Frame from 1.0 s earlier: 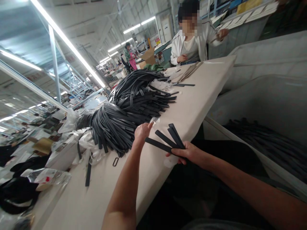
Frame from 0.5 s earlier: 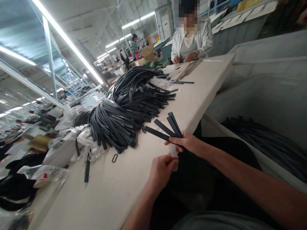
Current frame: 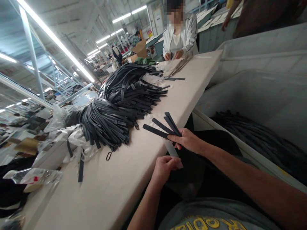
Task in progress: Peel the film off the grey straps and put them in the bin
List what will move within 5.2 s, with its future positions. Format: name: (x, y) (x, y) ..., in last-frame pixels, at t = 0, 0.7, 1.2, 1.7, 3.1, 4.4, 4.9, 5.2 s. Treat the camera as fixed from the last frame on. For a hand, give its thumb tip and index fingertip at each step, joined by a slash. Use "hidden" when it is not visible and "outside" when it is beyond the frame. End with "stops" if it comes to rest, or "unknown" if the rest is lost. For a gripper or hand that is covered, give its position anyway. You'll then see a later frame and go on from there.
bunch of grey straps: (171, 130) (247, 185) (243, 182) (277, 209) (217, 181) (246, 183) outside (291, 164)
clear plastic film sleeve: (164, 139) (167, 135) (167, 139) (178, 151) (189, 164) (211, 179) (225, 172) (219, 178)
left hand: (179, 157)/(181, 161) (189, 155)/(190, 160) (192, 157)/(193, 159) (205, 171)/(208, 174) (195, 167)/(197, 169) (199, 165)/(204, 167) (196, 155)/(207, 160) (201, 151)/(206, 151)
right hand: (167, 137)/(169, 142) (232, 185)/(242, 207) (232, 181)/(242, 201) (256, 210)/outside (214, 182)/(222, 194) (232, 180)/(219, 172) (262, 189)/(246, 186) unknown

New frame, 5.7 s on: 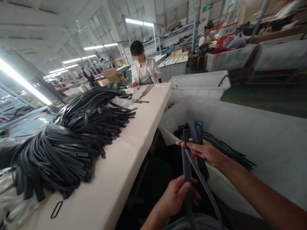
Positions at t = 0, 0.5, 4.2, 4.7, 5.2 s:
bunch of grey straps: (194, 137) (193, 148) hidden hidden hidden
clear plastic film sleeve: (201, 179) (189, 198) hidden hidden hidden
clear plastic film sleeve: hidden hidden hidden outside (79, 197)
left hand: (189, 181)/(197, 182) (186, 172)/(189, 168) (30, 208)/(25, 211) outside (111, 203)/(116, 200)
right hand: (185, 144)/(180, 146) (181, 152)/(176, 153) unknown

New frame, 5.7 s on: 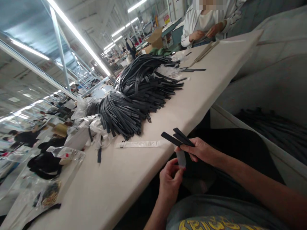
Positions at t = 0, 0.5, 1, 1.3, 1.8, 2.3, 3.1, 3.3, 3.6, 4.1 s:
bunch of grey straps: (181, 141) (209, 146) (274, 166) (224, 179) (222, 178) (219, 180) (230, 182) (228, 183) (252, 202) (259, 199)
clear plastic film sleeve: (149, 144) (169, 144) (210, 144) (182, 149) (183, 159) (186, 161) (193, 161) (200, 163) (211, 173) (218, 178)
left hand: (183, 168)/(182, 160) (227, 181)/(228, 186) (205, 160)/(208, 163) (181, 160)/(184, 163) (189, 162)/(192, 165) (191, 162)/(194, 164) (197, 162)/(200, 164) (203, 164)/(206, 166) (198, 162)/(202, 163) (198, 161)/(201, 162)
right hand: (179, 146)/(177, 151) (210, 149)/(204, 155) (260, 165)/(250, 175) (217, 179)/(229, 198) (215, 177)/(227, 193) (219, 183)/(226, 193) (222, 180)/(211, 168) (229, 187)/(213, 175) (239, 200)/(228, 197) (237, 188)/(242, 204)

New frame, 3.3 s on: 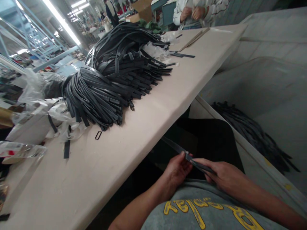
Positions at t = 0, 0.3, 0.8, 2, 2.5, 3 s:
bunch of grey straps: (204, 168) (222, 183) (230, 182) hidden outside (275, 122)
clear plastic film sleeve: (181, 151) (190, 160) (196, 165) (227, 179) (267, 168) (244, 170)
left hand: (183, 152)/(185, 154) (179, 150)/(182, 151) (179, 149)/(182, 150) (187, 138)/(193, 141) (230, 158)/(229, 155) (250, 153)/(240, 141)
right hand: (204, 172)/(191, 162) (212, 183)/(203, 181) (214, 175)/(214, 187) unknown

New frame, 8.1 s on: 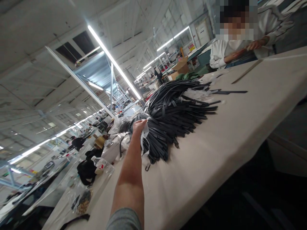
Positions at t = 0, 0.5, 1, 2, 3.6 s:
clear plastic film sleeve: (145, 135) (152, 132) (163, 160) (206, 173) outside
curled clear plastic film sleeve: (145, 146) (161, 141) (186, 180) stops
left hand: (143, 118)/(144, 122) (149, 117)/(149, 122) (199, 171)/(200, 167) (254, 214)/(252, 220) outside

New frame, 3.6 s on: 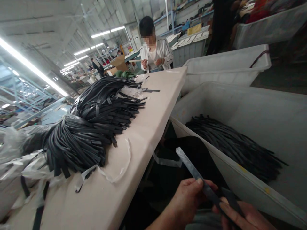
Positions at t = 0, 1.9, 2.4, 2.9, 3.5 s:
bunch of grey straps: (225, 201) hidden hidden (211, 172) (209, 191)
clear plastic film sleeve: (181, 157) hidden hidden (183, 187) (180, 182)

